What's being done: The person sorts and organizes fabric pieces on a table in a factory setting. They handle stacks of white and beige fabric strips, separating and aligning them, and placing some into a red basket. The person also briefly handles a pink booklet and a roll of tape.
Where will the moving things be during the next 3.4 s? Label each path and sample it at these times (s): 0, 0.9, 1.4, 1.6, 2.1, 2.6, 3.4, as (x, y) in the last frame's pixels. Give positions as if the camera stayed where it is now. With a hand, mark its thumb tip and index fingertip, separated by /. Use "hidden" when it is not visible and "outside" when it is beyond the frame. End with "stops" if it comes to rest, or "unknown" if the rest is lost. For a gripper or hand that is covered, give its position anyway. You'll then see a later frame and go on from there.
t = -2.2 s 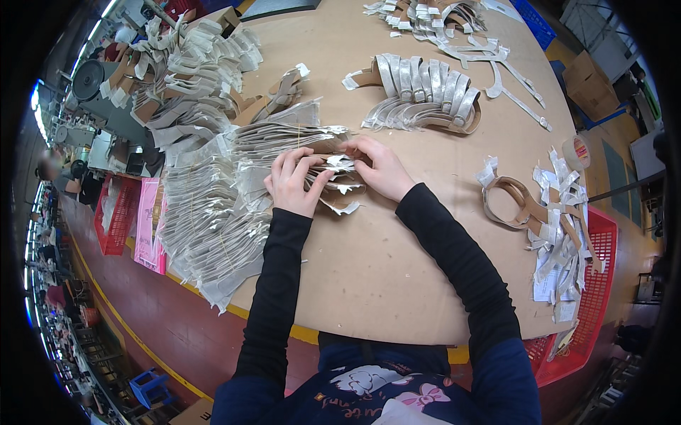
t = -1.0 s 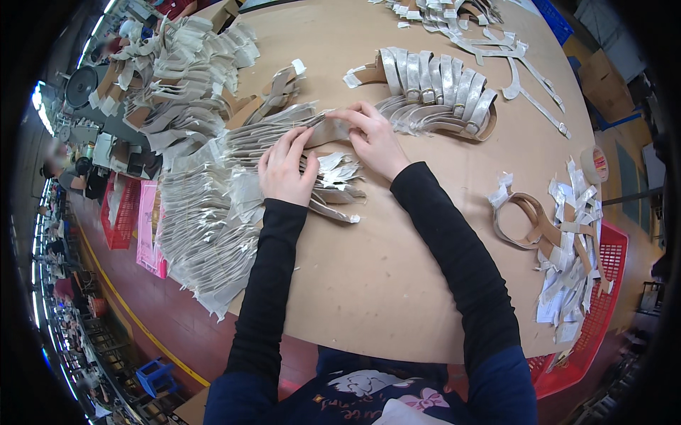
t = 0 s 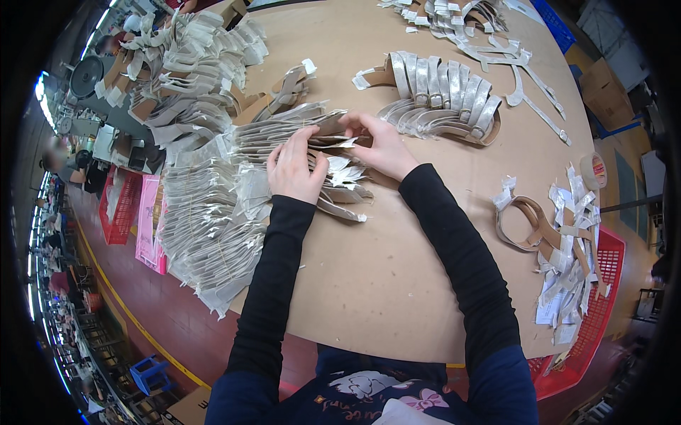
silver curved fabric piece: hidden (332, 144) (404, 298) (406, 290) (411, 292) stops
silver buckled sandal strap: (486, 118) (486, 118) (486, 118) (486, 118) (486, 118) (485, 107) (491, 229)
left hand: (319, 157)/(315, 130) (322, 150)/(312, 130) (315, 144)/(313, 138) (317, 150)/(317, 144) (391, 219)/(406, 217) (397, 226)/(399, 228) (408, 234)/(418, 213)
right hand: (354, 147)/(349, 131) (380, 155)/(368, 144) (460, 307)/(455, 297) (455, 303)/(451, 296) (529, 207)/(519, 191) (483, 102)/(491, 102) (482, 249)/(498, 184)

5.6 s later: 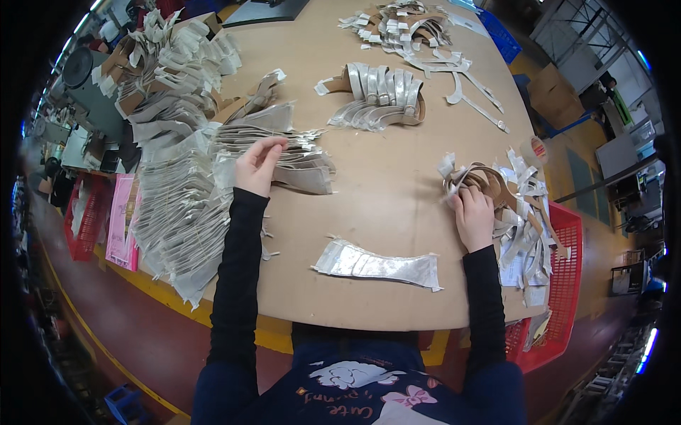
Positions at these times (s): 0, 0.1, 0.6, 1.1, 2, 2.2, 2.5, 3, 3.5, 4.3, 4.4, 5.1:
silver curved fabric piece: hidden hidden (284, 180) (294, 184) (372, 189) (371, 215) (374, 254) stops
left hand: (283, 148)/(288, 141) (278, 147)/(283, 141) (302, 172)/(292, 170) (301, 171)/(295, 168) (282, 159)/(275, 164) (282, 157)/(275, 160) (285, 155)/(280, 154) (289, 166)/(280, 158) (292, 171)/(279, 163) (283, 169)/(287, 145) (283, 169)/(288, 145) (279, 167)/(285, 156)
right hand: (456, 197)/(462, 193) (454, 197)/(462, 193) (386, 216)/(387, 211) (311, 211)/(309, 176) (433, 217)/(422, 201) (445, 239)/(434, 226) (422, 259)/(417, 247) (365, 193)/(353, 179) (343, 180)/(328, 171) (336, 183)/(322, 173) (336, 183)/(320, 174) (334, 171)/(315, 154)

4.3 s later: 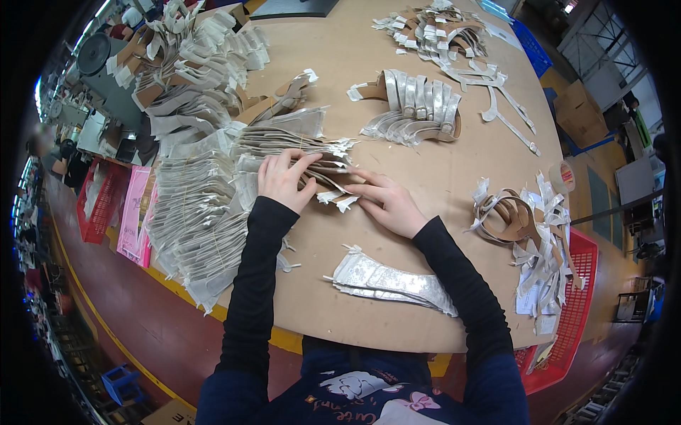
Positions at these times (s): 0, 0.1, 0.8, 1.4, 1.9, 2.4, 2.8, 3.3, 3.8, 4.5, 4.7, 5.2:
left hand: (309, 181)/(316, 157) (309, 181)/(316, 157) (306, 179)/(312, 168) (303, 170)/(304, 163) (305, 172)/(305, 160) (309, 167)/(305, 165) (306, 165)/(305, 164) (307, 170)/(308, 167) stops
right hand: (364, 201)/(350, 190) (364, 201)/(349, 191) (362, 188)/(345, 168) (360, 190)/(342, 180) (356, 188)/(340, 171) (349, 149)/(337, 134) (347, 151)/(340, 134) (349, 159)/(336, 151) (347, 160)/(337, 149) (338, 162)/(333, 145) (340, 158)/(335, 142) (349, 157)/(343, 148)

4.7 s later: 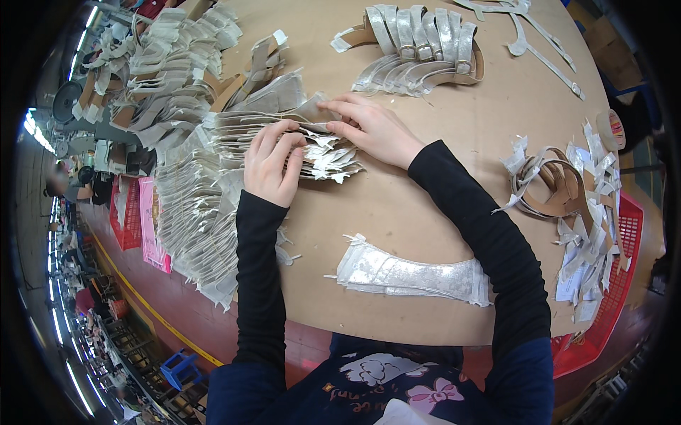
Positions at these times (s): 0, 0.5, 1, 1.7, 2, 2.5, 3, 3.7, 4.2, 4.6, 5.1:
silver curved fabric piece: hidden hidden hidden hidden hidden (300, 125) (324, 123) (353, 153) (416, 270) (435, 272) (429, 276)
left hand: (299, 151)/(299, 143) (300, 148)/(302, 141) (302, 148)/(305, 141) (305, 149)/(309, 139) (308, 148)/(310, 138) (313, 148)/(313, 138) (319, 146)/(322, 131) (303, 126)/(297, 120) (339, 161)/(328, 136) (403, 292)/(434, 243) (417, 295)/(441, 257)
right hand: (333, 126)/(324, 107) (344, 122)/(334, 113) (331, 121)/(342, 121) (346, 117)/(347, 119) (347, 122)/(352, 122) (352, 128)/(345, 120) (380, 136)/(378, 133) (450, 165)/(426, 148) (476, 284)/(467, 273) (486, 278)/(491, 254) (545, 149)/(541, 114)

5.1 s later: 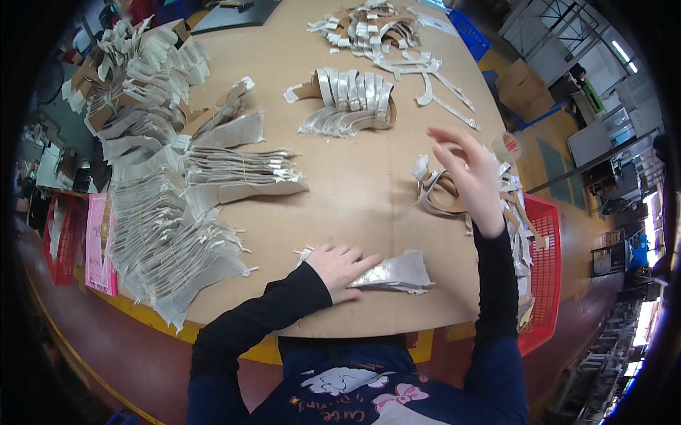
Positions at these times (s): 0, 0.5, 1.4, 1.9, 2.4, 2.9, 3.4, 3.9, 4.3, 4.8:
silver buckled sandal strap: (384, 103) (387, 93) (514, 167) (465, 182) (458, 183) (471, 187) (463, 190) (459, 188) (452, 191) (452, 191)
left hand: (360, 294)/(374, 258) (350, 255)/(358, 220) (338, 247)/(346, 227) (335, 247)/(345, 224) (336, 247)/(346, 224) (335, 247)/(345, 224) (335, 247)/(346, 224) (339, 246)/(349, 224) (334, 233)/(343, 216) (264, 174)/(263, 164)
right hand: (438, 153)/(434, 134) (388, 98)/(395, 91) (533, 178)/(526, 178) (466, 201)/(460, 190) (457, 200)/(458, 199) (460, 201)/(463, 198) (467, 208)/(467, 199) (462, 217)/(471, 202) (500, 235)/(513, 220) (417, 221)/(413, 207)

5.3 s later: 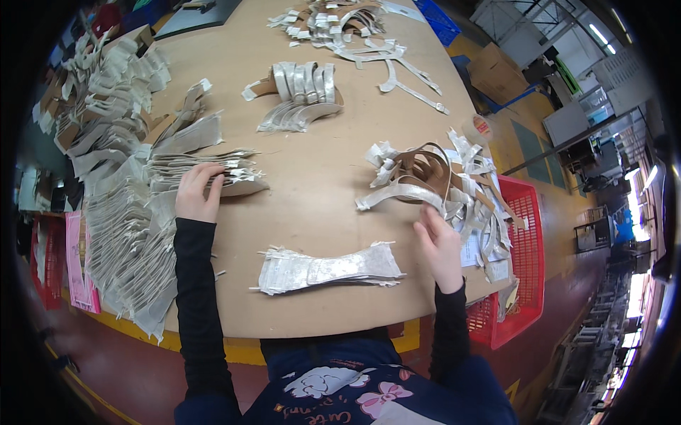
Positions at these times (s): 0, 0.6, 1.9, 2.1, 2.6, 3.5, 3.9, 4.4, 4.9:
silver buckled sandal strap: (413, 183) (424, 174) stops
left hand: (219, 177)/(218, 170) (218, 177)/(218, 169) (233, 181)/(228, 162) (236, 180)/(230, 159) (233, 183)/(223, 185) (223, 190)/(220, 168) (223, 190)/(225, 167) (222, 192)/(222, 186) (220, 191)/(219, 155)
right hand: (419, 225)/(424, 210) (426, 185)/(421, 168) (439, 234)/(427, 203) (381, 251)/(354, 225) (264, 174)/(252, 163) (267, 176)/(252, 166) stops

